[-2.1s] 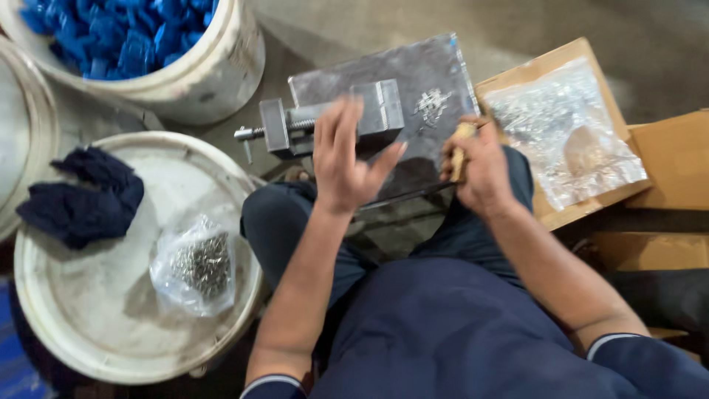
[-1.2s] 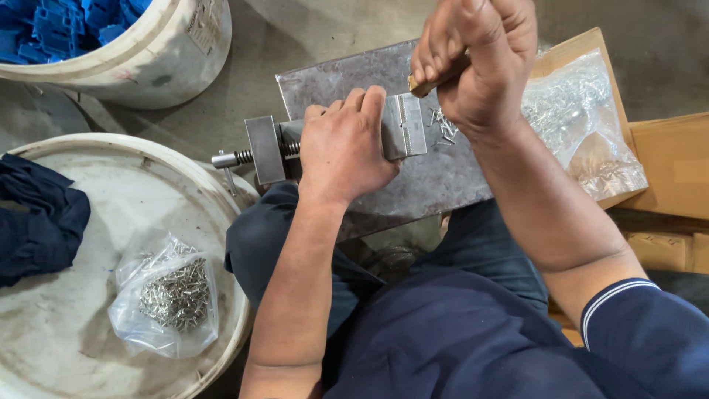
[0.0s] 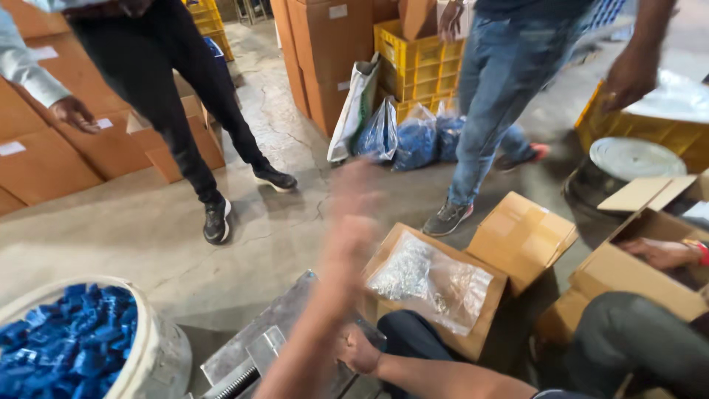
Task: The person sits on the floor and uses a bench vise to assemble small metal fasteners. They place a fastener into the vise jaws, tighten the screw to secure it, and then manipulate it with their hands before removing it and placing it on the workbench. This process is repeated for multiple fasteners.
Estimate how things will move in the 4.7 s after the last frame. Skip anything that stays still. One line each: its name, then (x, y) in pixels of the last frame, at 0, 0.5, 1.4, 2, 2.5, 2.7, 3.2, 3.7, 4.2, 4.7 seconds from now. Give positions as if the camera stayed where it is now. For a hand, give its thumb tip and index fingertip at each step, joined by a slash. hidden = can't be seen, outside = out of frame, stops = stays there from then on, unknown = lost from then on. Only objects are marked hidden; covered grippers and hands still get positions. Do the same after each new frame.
brass bar: (343, 340) (340, 340) (335, 349) (357, 360) (343, 363) (345, 360) (343, 362) (344, 355) stops
left hand: (364, 222)/(355, 163) (133, 253)/(88, 217) (257, 314)/(232, 304) (83, 332)/(86, 339) (296, 286)/(246, 266) (315, 298)/(279, 291) (324, 312)/(291, 301) (273, 330)/(258, 328) (272, 330)/(268, 331) (272, 329)/(270, 333)
right hand: (324, 341)/(335, 349) (326, 339)/(336, 348) (322, 349)/(331, 355) (342, 362)/(347, 369) (330, 365)/(329, 371) (329, 362)/(330, 368) (325, 364)/(327, 369) (326, 356)/(326, 360) stops

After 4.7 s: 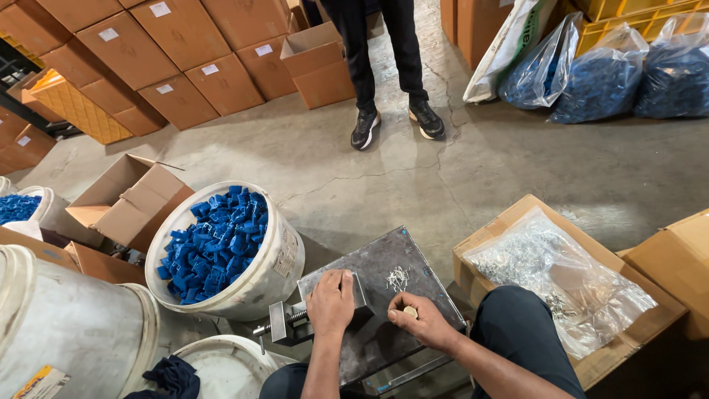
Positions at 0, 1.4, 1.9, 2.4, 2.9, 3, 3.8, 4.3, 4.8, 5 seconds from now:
brass bar: (409, 314) (407, 313) (406, 312) (405, 311) (406, 310) (406, 310) (408, 307) (423, 303) (397, 285) (352, 260)
left hand: (347, 273)/(346, 275) (355, 290)/(346, 270) (353, 300)/(350, 283) (359, 303)/(348, 284) (360, 302)/(350, 288) (358, 303)/(352, 289) (363, 309)/(354, 293) (369, 305)/(327, 266) (354, 313)/(328, 270) (355, 312)/(331, 278)
right hand: (390, 315)/(392, 317) (390, 316)/(391, 318) (388, 314)/(390, 316) (388, 313)/(389, 316) (387, 313)/(389, 314) (388, 312)/(390, 313) (389, 308)/(389, 309) (407, 307)/(408, 304) (398, 249)/(406, 269) (353, 225)/(365, 243)

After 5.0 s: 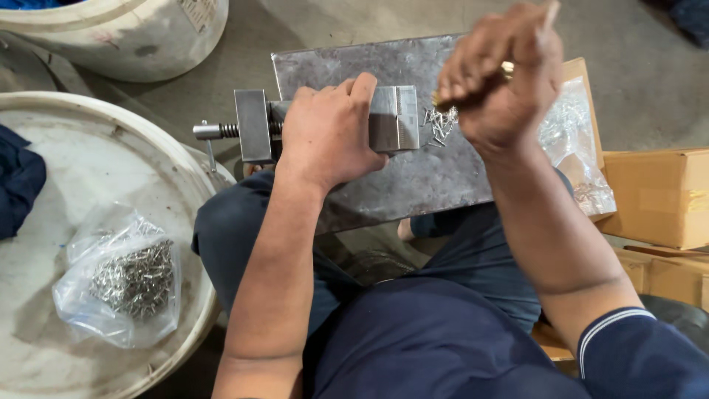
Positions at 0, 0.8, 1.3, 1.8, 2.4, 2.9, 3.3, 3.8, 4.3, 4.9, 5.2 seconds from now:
brass bar: (465, 89) (427, 84) (409, 86) (411, 98) hidden hidden hidden hidden (433, 113) (414, 114) (406, 99)
steel bench vise: (327, 122) (325, 122) (328, 123) (331, 122) (335, 117) (335, 119) (334, 121) (335, 123) (333, 124) (315, 132) (304, 138)
left hand: (379, 160)/(364, 98) (379, 156)/(366, 88) (373, 158)/(366, 102) (377, 152)/(368, 94) (371, 146)/(370, 94) (375, 149)/(372, 89) (377, 154)/(371, 89) (376, 144)/(373, 92) (371, 151)/(370, 96) (368, 154)/(365, 97) (361, 154)/(365, 95)
right hand: (545, 27)/(499, 72) (471, 10)/(452, 66) (435, 15)/(421, 66) (437, 41)/(422, 84) (463, 80)/(442, 112) (450, 82)/(435, 119) (477, 92)/(455, 122) (467, 92)/(442, 126) (482, 65)/(455, 99) (458, 56)/(435, 95) (450, 30)/(430, 68)

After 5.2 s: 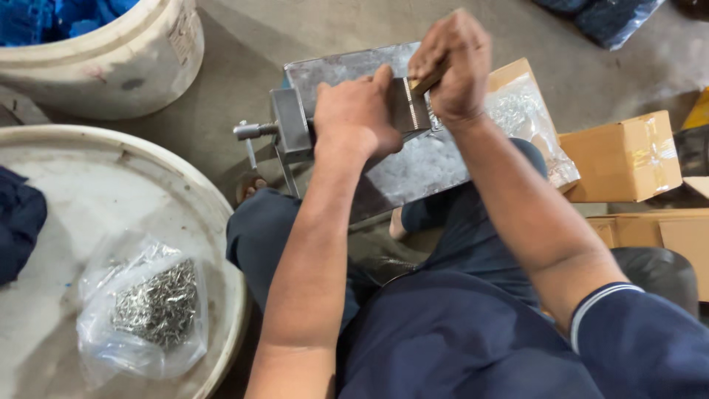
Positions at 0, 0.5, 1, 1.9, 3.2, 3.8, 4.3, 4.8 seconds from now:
steel bench vise: (351, 114) (355, 117) (331, 162) (319, 128) (347, 132) (346, 127) (320, 134) (352, 140)
left hand: (384, 136)/(383, 85) (385, 134)/(383, 88) (394, 167)/(376, 78) (236, 86)/(231, 90) unknown
right hand: (467, 16)/(445, 53) (486, 14)/(455, 55) (415, 61)/(411, 66) (363, 139)/(366, 90) (361, 155)/(367, 99) (359, 153)/(363, 97) (366, 153)/(371, 94) (380, 179)/(391, 96)

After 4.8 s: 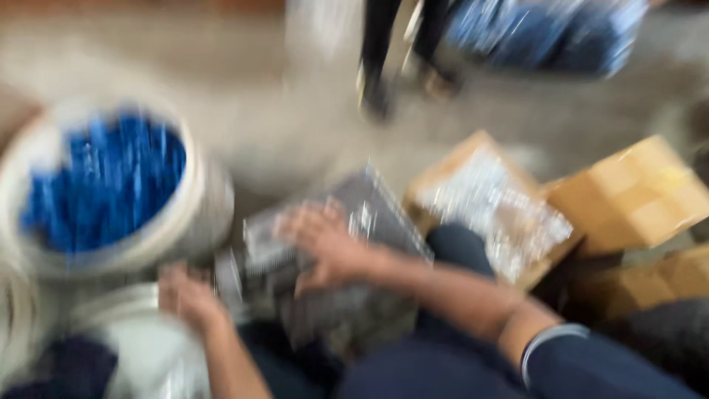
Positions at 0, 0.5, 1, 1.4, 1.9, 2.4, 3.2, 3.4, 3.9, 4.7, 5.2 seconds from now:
brass bar: hidden (289, 219) (289, 219) (289, 219) (289, 219) (284, 217) (311, 226) (310, 234) (310, 231) (292, 195) (292, 229)
steel bench vise: (277, 266) (263, 254) (268, 254) (275, 252) (264, 257) (262, 255) (260, 253) (263, 251) (265, 250) (265, 270) (281, 273)
left hand: (183, 237)/(194, 242) (182, 291)/(189, 286) (186, 289)/(197, 284) (191, 284)/(207, 287) (178, 303)/(190, 297) (185, 307)/(177, 298) (186, 304)/(192, 288) (188, 302)/(192, 287) (192, 304)/(194, 289) (193, 279)/(198, 259) (211, 276)/(214, 254)
right hand: (298, 295)/(278, 230) (362, 263)/(353, 239) (359, 265)/(352, 245) (361, 267)/(355, 248) (323, 202)/(319, 189) (260, 230)/(274, 227) (302, 241)/(301, 216) (301, 245)/(300, 224) (303, 240)/(302, 220) (296, 209)/(287, 195) (287, 231)/(282, 219)

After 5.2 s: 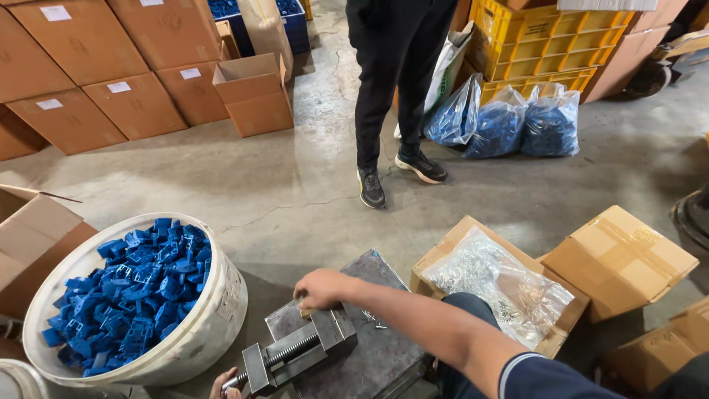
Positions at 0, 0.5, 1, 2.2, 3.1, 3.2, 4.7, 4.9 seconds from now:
brass bar: (306, 307) (306, 286) stops
steel bench vise: (297, 349) (289, 327) (288, 327) (292, 329) (281, 337) (281, 337) (273, 333) (273, 332)
small bunch of metal pins: (326, 300) (326, 300) (326, 300) (326, 300) (326, 300) (326, 300) (334, 339) (337, 341)
left hand: (231, 350)/(233, 330) (204, 393)/(199, 383) (212, 392)/(192, 386) (213, 371)/(213, 368) (304, 354)/(348, 343) (298, 344)/(348, 330) (291, 332)/(340, 317) (292, 331)/(340, 318)
right hand: (302, 308)/(296, 297) (367, 324)/(357, 281) (363, 328)/(354, 288) (378, 340)/(370, 323) (334, 344)/(304, 286) (336, 342)/(301, 290) (333, 339)/(307, 299) (336, 343)/(312, 306)

